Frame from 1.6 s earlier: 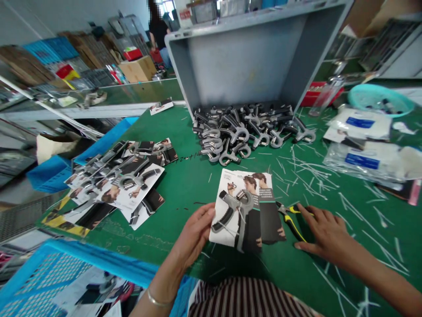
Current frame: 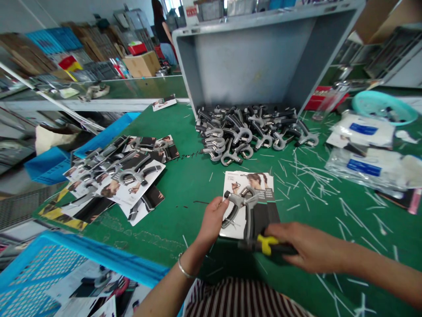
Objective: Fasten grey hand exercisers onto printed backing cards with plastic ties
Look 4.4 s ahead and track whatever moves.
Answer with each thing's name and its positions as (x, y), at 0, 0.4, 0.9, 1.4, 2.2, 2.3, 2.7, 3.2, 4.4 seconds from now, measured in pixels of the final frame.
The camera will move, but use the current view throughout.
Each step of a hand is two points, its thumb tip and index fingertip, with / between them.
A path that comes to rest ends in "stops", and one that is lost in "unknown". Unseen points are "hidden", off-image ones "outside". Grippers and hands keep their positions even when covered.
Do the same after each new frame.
printed card with grey hand exerciser attached: (243, 210) (209, 174) (214, 180) (184, 179) (134, 179) stops
yellow and black cutting pliers: (269, 245) (259, 219) (252, 219) (285, 244) (296, 240) stops
printed backing card: hidden (255, 201) (255, 201) (255, 201) (252, 205) (247, 200) (224, 209) (221, 208) (230, 200)
white plastic tie: hidden hidden hidden hidden (318, 183) (319, 180) (263, 168) (230, 191) (231, 193)
left hand: (229, 199)/(231, 205) (206, 187)/(204, 192) (209, 190)/(209, 190) unknown
right hand: (280, 252)/(272, 251) (260, 228)/(255, 204) (253, 228)/(249, 218) (287, 262)/(275, 242) (316, 175)/(311, 171) (318, 172)/(311, 167) (258, 174)/(251, 175) (230, 191)/(225, 192) (232, 188)/(231, 192)

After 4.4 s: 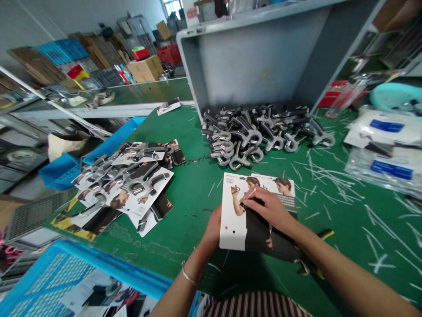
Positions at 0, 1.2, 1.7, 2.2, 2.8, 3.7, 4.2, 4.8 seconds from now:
printed backing card: (245, 213) (248, 227) (250, 227) (247, 233) (247, 229) (246, 227) (253, 212) (258, 220)
white plastic tie: (244, 203) (245, 218) (245, 212) (244, 217) (244, 216) hidden hidden hidden
right hand: (245, 199)/(244, 203) (246, 217)/(248, 219) (251, 213)/(247, 213) (249, 215)/(244, 217) (250, 214)/(245, 216) (247, 234)/(244, 227) (285, 214)/(277, 211) (312, 159)/(316, 162)

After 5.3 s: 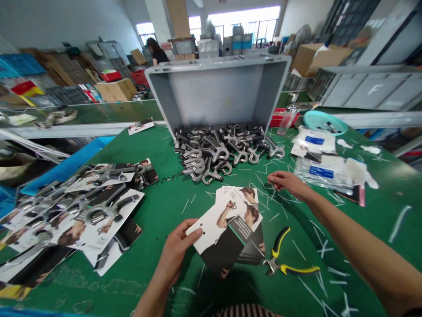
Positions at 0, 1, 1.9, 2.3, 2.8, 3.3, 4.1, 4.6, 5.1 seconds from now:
printed backing card: (224, 231) (237, 245) (232, 252) (235, 251) (226, 243) (223, 239) (224, 241) (225, 239) (231, 247)
white plastic tie: hidden hidden (266, 198) (269, 189) (215, 210) (213, 212) (210, 217) (212, 217) (214, 219)
left hand: (203, 227)/(204, 222) (210, 229)/(210, 226) (205, 232)/(206, 229) (208, 228)/(210, 224) (202, 218)/(205, 218) (199, 219)/(202, 214) (202, 247)/(209, 236) (203, 229)/(208, 224) (210, 234)/(219, 235)
right hand: (268, 178)/(267, 181) (262, 194)/(264, 195) (267, 198)/(268, 198) (271, 195)/(270, 199) (217, 207)/(215, 208) (216, 212)/(213, 211) (214, 213)/(213, 215) (212, 212)/(213, 213) (218, 214)/(214, 216)

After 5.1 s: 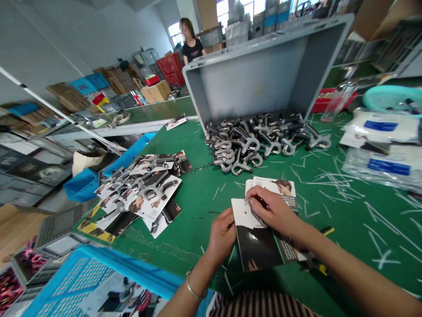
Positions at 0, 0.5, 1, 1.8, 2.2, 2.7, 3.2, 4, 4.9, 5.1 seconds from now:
printed backing card: (265, 233) (263, 234) (258, 238) (264, 213) stops
grey hand exerciser: hidden hidden hidden (273, 148) (287, 159) (256, 198) (265, 213) (266, 215) (264, 213) (263, 212)
white plastic tie: (249, 204) (247, 210) (243, 222) (255, 229) (258, 234) (258, 234) hidden hidden hidden hidden
left hand: (243, 219)/(252, 221) (241, 217)/(246, 216) (223, 209)/(223, 198) (254, 230)/(248, 218) (222, 211)/(222, 201) (245, 204)/(245, 190) (256, 216)/(257, 209) (262, 206)/(265, 204) (260, 217)/(263, 204) (263, 221)/(262, 211)
right hand: (252, 201)/(247, 203) (252, 215)/(245, 212) (242, 217)/(243, 222) (262, 162)/(258, 162) (299, 165)/(299, 165) (268, 195)/(257, 189) (288, 230)/(280, 224) (290, 242)/(270, 226) (283, 232)/(266, 230) (282, 226)/(264, 220)

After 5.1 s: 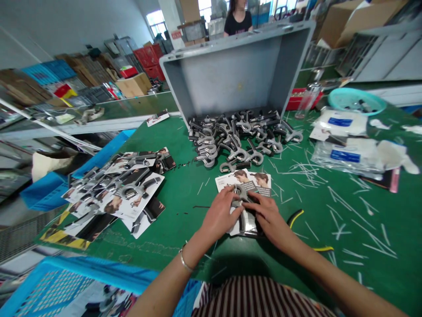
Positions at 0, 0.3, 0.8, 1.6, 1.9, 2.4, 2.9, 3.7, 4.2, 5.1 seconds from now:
white plastic tie: hidden hidden hidden hidden hidden hidden hidden hidden (245, 229) (235, 220)
left hand: (242, 209)/(241, 200) (238, 212)/(240, 195) (230, 210)/(233, 199) (230, 194)/(234, 186) (238, 191)/(241, 190) (237, 193)/(241, 190) (239, 197)/(243, 195) (244, 209)/(246, 213) (250, 229)/(230, 219) (232, 224)/(236, 220)
right hand: (259, 212)/(244, 208) (250, 213)/(243, 209) (242, 207)/(240, 207) (254, 216)/(247, 209) (242, 200)/(241, 201) (243, 199)/(244, 202) (243, 199)/(242, 202) (244, 197)/(240, 193) (250, 220)/(247, 219) (241, 220)/(241, 222)

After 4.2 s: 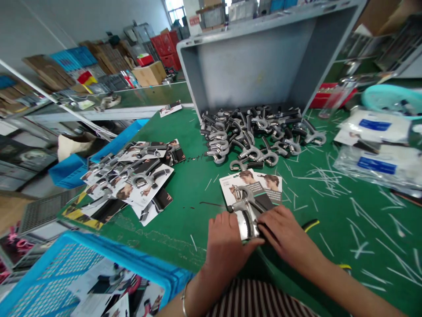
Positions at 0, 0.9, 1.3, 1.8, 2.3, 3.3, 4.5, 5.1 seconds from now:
yellow and black cutting pliers: (307, 240) (307, 240) (307, 240) (307, 240) (307, 240) (307, 240) (342, 232) (274, 205)
printed backing card: (248, 206) (248, 204) (247, 207) (248, 207) (248, 206) (249, 202) (238, 197) (247, 201)
grey hand exerciser: (246, 203) (245, 201) (246, 204) (246, 203) (247, 203) (249, 200) (238, 193) (246, 197)
white plastic tie: (254, 234) (244, 223) (245, 226) (246, 226) (246, 227) (248, 222) hidden hidden
left hand: (259, 235)/(238, 222) (241, 227)/(245, 224) (243, 227)/(245, 229) (245, 228)/(246, 230) (245, 229)/(246, 230) (249, 232)/(243, 218) (232, 203)/(226, 192) (240, 203)/(237, 194)
right hand: (260, 225)/(257, 224) (250, 224)/(250, 226) (251, 225)/(254, 230) (251, 227)/(253, 230) (250, 229)/(251, 230) (256, 224)/(253, 226) (341, 225)/(313, 227) (282, 207)/(263, 187)

